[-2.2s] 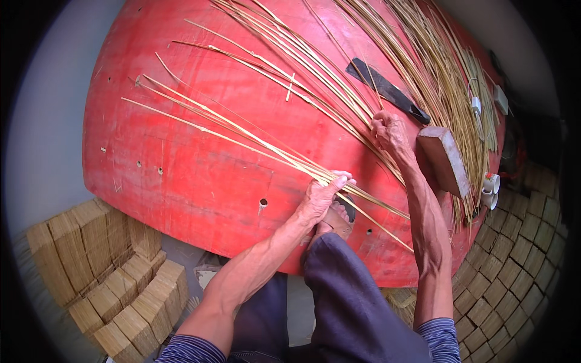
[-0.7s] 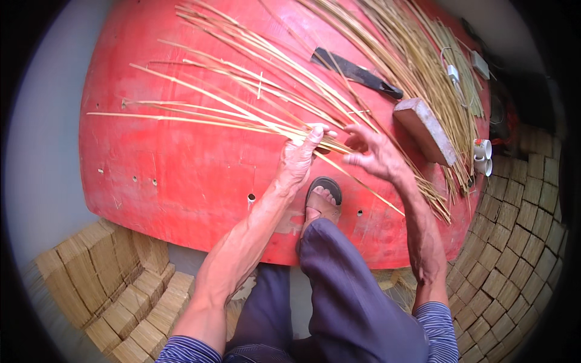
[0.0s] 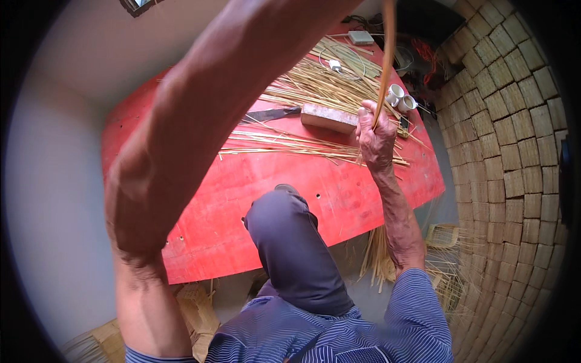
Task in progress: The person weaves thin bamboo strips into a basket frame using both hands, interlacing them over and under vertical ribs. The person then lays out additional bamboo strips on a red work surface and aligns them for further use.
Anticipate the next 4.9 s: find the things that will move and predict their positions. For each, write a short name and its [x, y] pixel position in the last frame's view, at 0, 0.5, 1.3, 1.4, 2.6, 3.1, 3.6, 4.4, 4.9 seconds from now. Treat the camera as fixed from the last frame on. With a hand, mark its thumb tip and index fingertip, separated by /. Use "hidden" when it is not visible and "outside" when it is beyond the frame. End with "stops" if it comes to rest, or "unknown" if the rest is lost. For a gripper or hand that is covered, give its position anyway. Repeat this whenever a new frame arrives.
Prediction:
bundle of thin bamboo strips: [389, 50] [420, 139] [383, 139] [379, 126] [236, 209] [234, 196] [245, 199] [250, 215] [248, 217]
left hand: [369, 12]/[368, 15] [417, 168]/[411, 166] [413, 107]/[409, 110] [393, 90]/[393, 96] [252, 199]/[255, 199] [241, 189]/[244, 188] [236, 199]/[237, 197] [220, 223]/[221, 222] [221, 222]/[222, 221]
right hand: [361, 112]/[362, 108] [350, 170]/[355, 163] [341, 168]/[339, 170] [342, 168]/[340, 169] [321, 185]/[325, 186] [301, 171]/[306, 173] [307, 185]/[305, 175] [312, 199]/[314, 193] [314, 198]/[315, 194]

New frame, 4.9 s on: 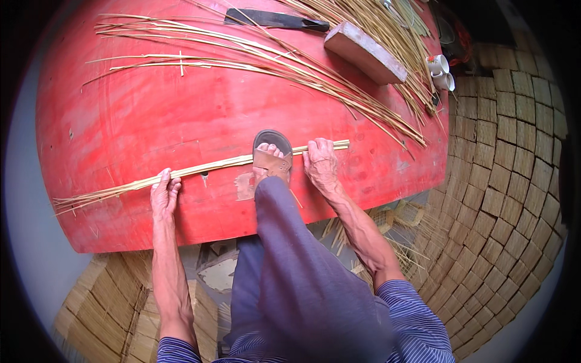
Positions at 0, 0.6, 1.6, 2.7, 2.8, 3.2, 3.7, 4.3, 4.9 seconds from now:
bundle of thin bamboo strips: [205, 168] [177, 177] [166, 175] stops
left hand: [165, 172]/[167, 170] [175, 177]/[178, 179] [195, 173]/[192, 169] [199, 177]/[195, 171] [198, 177]/[196, 172] [198, 179]/[198, 171] [201, 177]/[200, 173] [203, 183]/[202, 178] [200, 175]/[196, 168]
right hand: [307, 152]/[310, 148] [303, 144]/[306, 139] [238, 161]/[235, 158] [231, 157]/[230, 147] stops

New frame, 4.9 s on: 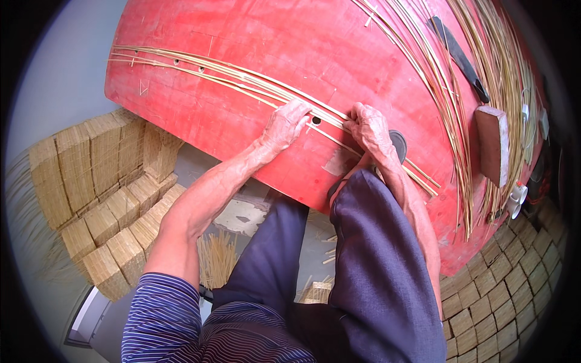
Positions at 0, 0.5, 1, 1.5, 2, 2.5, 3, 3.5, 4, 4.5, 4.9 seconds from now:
bundle of thin bamboo strips: [277, 91] [277, 92] [279, 92] [280, 94] [281, 93] [283, 97] [280, 93] [271, 89] [265, 85] [248, 81] [247, 81]
left hand: [307, 118]/[310, 109] [307, 119]/[311, 111] [309, 115]/[309, 105] [318, 109]/[307, 101] [318, 110]/[307, 100] [325, 134]/[332, 123] [317, 104]/[307, 98] [306, 98]/[292, 91] [305, 95]/[294, 93] [258, 94]/[257, 95] [261, 92]/[265, 93]
right hand: [349, 123]/[356, 118] [349, 123]/[356, 118] [347, 123]/[356, 118] [419, 155]/[419, 157] [405, 168]/[407, 164] [404, 169]/[402, 163] [410, 170]/[411, 168] [411, 171]/[410, 179] [418, 167]/[418, 173] [319, 102]/[324, 101] [317, 104]/[319, 105]

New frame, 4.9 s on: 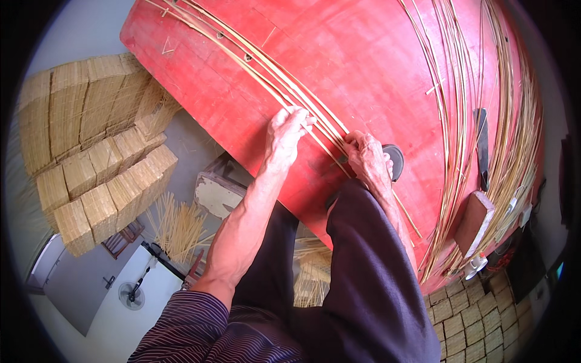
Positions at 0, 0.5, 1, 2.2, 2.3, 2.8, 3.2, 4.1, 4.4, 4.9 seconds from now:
bundle of thin bamboo strips: [290, 92] [287, 93] [289, 98] [315, 128] [313, 128] [303, 120] [300, 118] [294, 114] stops
single long bamboo strip: hidden hidden hidden [460, 165] [461, 159] [481, 150] [355, 156] [359, 110] [375, 108] [367, 111]
left hand: [302, 110]/[303, 110] [298, 109]/[297, 106] [300, 114]/[302, 105] [275, 101]/[290, 92] [263, 98]/[284, 89] [255, 100]/[284, 91] [285, 102]/[301, 87] [272, 153]/[280, 148] [274, 162]/[283, 158] [270, 169]/[280, 169]
right hand: [351, 145]/[351, 144] [345, 146]/[348, 148] [336, 149]/[340, 146] [442, 179]/[446, 182] [442, 179]/[445, 183] [462, 168]/[464, 168] [349, 153]/[351, 145] [381, 98]/[385, 96] [427, 72]/[439, 66] [431, 62]/[444, 58]

